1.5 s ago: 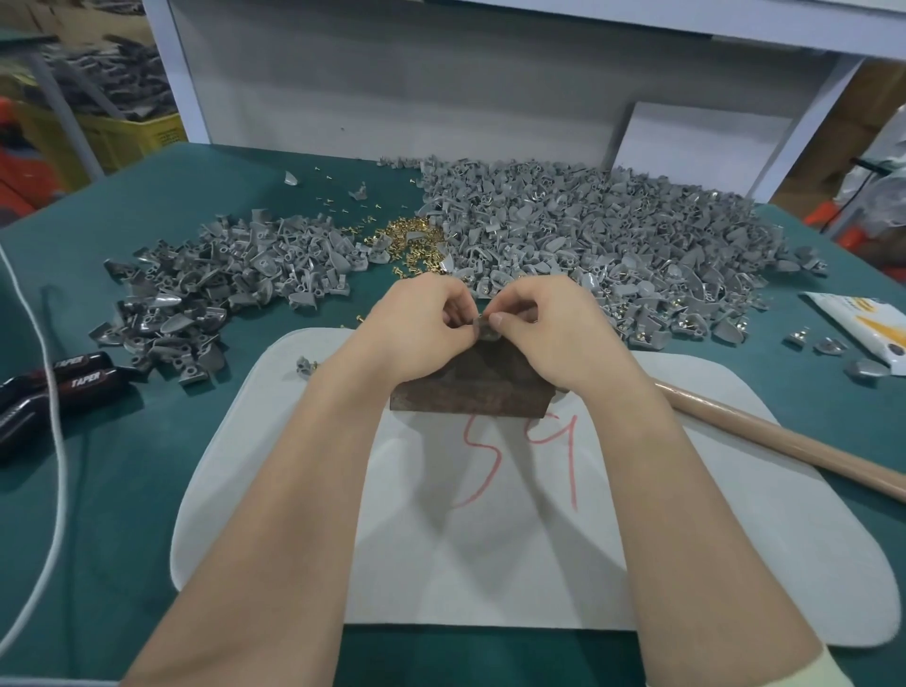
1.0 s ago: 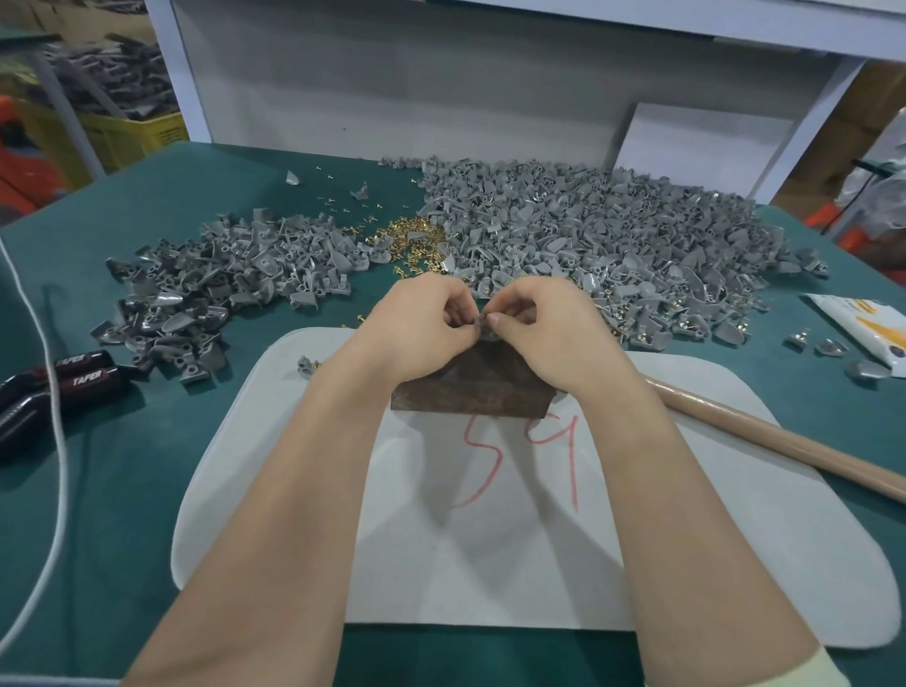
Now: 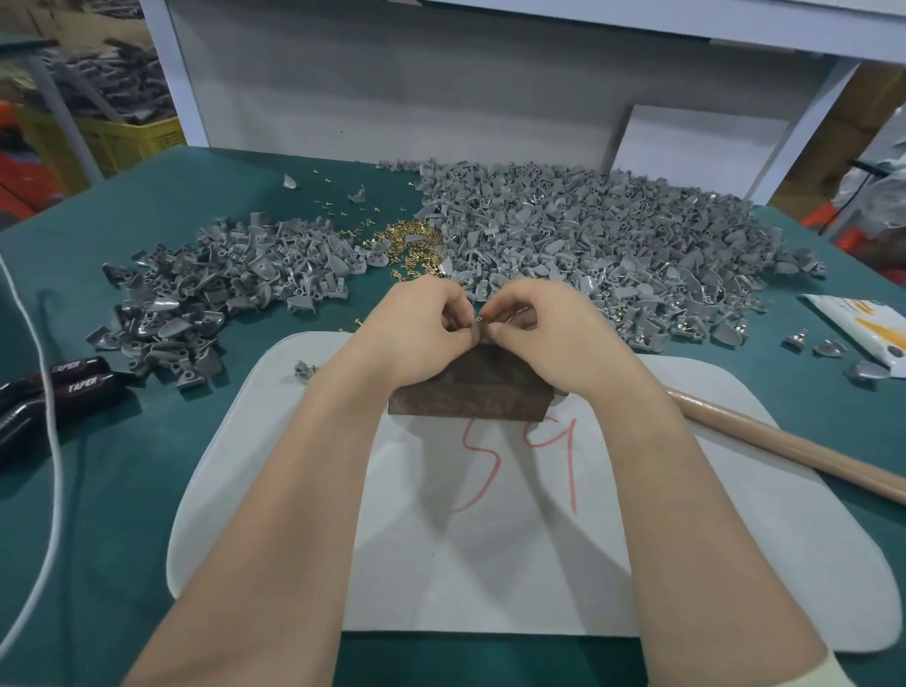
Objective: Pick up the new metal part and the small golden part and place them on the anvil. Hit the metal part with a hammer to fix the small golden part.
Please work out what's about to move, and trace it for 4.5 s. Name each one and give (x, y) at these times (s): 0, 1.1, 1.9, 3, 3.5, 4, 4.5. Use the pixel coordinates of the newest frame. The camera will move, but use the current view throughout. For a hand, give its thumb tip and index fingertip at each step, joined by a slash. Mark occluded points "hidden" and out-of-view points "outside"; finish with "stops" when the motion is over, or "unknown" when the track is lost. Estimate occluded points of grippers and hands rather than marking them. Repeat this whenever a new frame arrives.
hammer with wooden handle: (736, 425) (722, 439) (550, 291) (538, 297) (549, 272) (597, 271) (686, 418)
left hand: (478, 326)/(475, 327) (477, 325)/(474, 326) (472, 325)/(463, 326) (469, 328)/(460, 331) (469, 326)/(457, 334) (470, 325)/(454, 339) (474, 318)/(467, 320)
right hand: (486, 324)/(478, 316) (623, 408)/(645, 416) (537, 295)/(513, 247) (531, 311)/(506, 280) (548, 281)/(525, 228) (587, 277)/(591, 274) (579, 363)/(588, 368)

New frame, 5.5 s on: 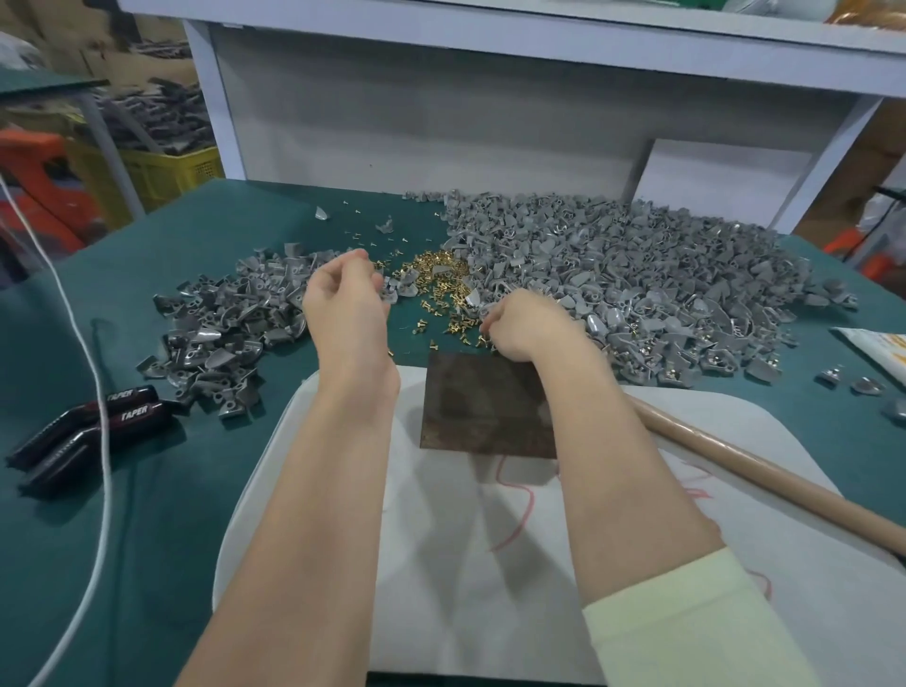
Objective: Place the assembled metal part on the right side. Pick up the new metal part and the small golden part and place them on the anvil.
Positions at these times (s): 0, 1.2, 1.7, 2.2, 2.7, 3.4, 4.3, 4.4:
small gray metal part: hidden hidden hidden (526, 331) (496, 360) (469, 280) (524, 363) (524, 365)
left hand: (366, 257)/(368, 252) (274, 274)/(267, 251) (314, 262)/(306, 240) (531, 332)/(527, 318) (493, 362)/(491, 358) (461, 277)/(453, 281) (517, 364)/(514, 359) (521, 362)/(515, 357)
right hand: (504, 333)/(487, 332) (394, 325)/(367, 317) (365, 317)/(365, 325) (523, 357)/(517, 325) (507, 347)/(507, 331) (476, 334)/(473, 325) (536, 320)/(516, 316) (536, 322)/(510, 317)

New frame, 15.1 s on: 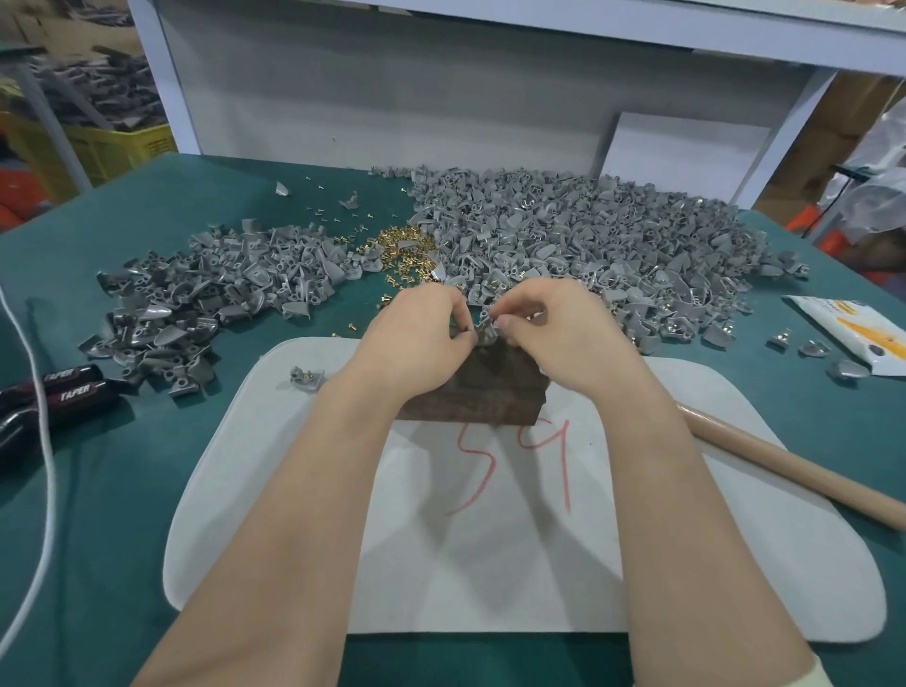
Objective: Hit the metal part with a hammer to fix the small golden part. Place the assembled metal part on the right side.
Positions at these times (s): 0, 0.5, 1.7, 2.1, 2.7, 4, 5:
hammer with wooden handle: (733, 442) (688, 433) (534, 275) (533, 272) (525, 302) (691, 427) (667, 428)
left hand: (473, 326)/(471, 331) (475, 330)/(470, 333) (475, 336)/(470, 339) (475, 332)/(460, 344) (471, 335)/(464, 346) (475, 318)/(476, 329) (335, 168)/(335, 138)
right hand: (500, 314)/(483, 314) (597, 394)/(621, 403) (527, 254)/(513, 250) (528, 254)/(515, 248) (513, 282)/(497, 276) (588, 381)/(590, 389) (350, 322)/(349, 313)

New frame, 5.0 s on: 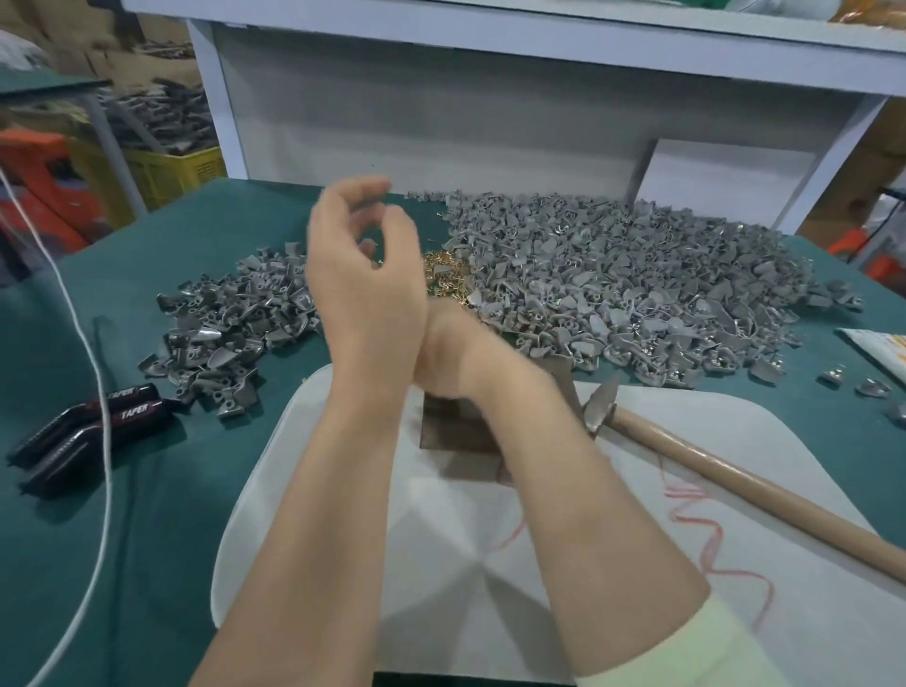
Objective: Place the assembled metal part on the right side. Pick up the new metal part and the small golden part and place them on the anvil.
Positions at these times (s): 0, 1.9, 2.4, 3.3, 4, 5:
small gray metal part: hidden hidden (504, 367) (452, 291) (442, 265) (514, 371)
left hand: (390, 206)/(391, 178) (308, 243)/(300, 216) (498, 359)/(504, 349) (441, 287)/(447, 287) (431, 266)/(431, 263) (516, 369)/(505, 372)
right hand: (392, 348)/(390, 338) (362, 289)/(352, 291) (496, 354)/(514, 361) (521, 325)/(509, 332) (427, 325)/(426, 317) (513, 360)/(509, 364)

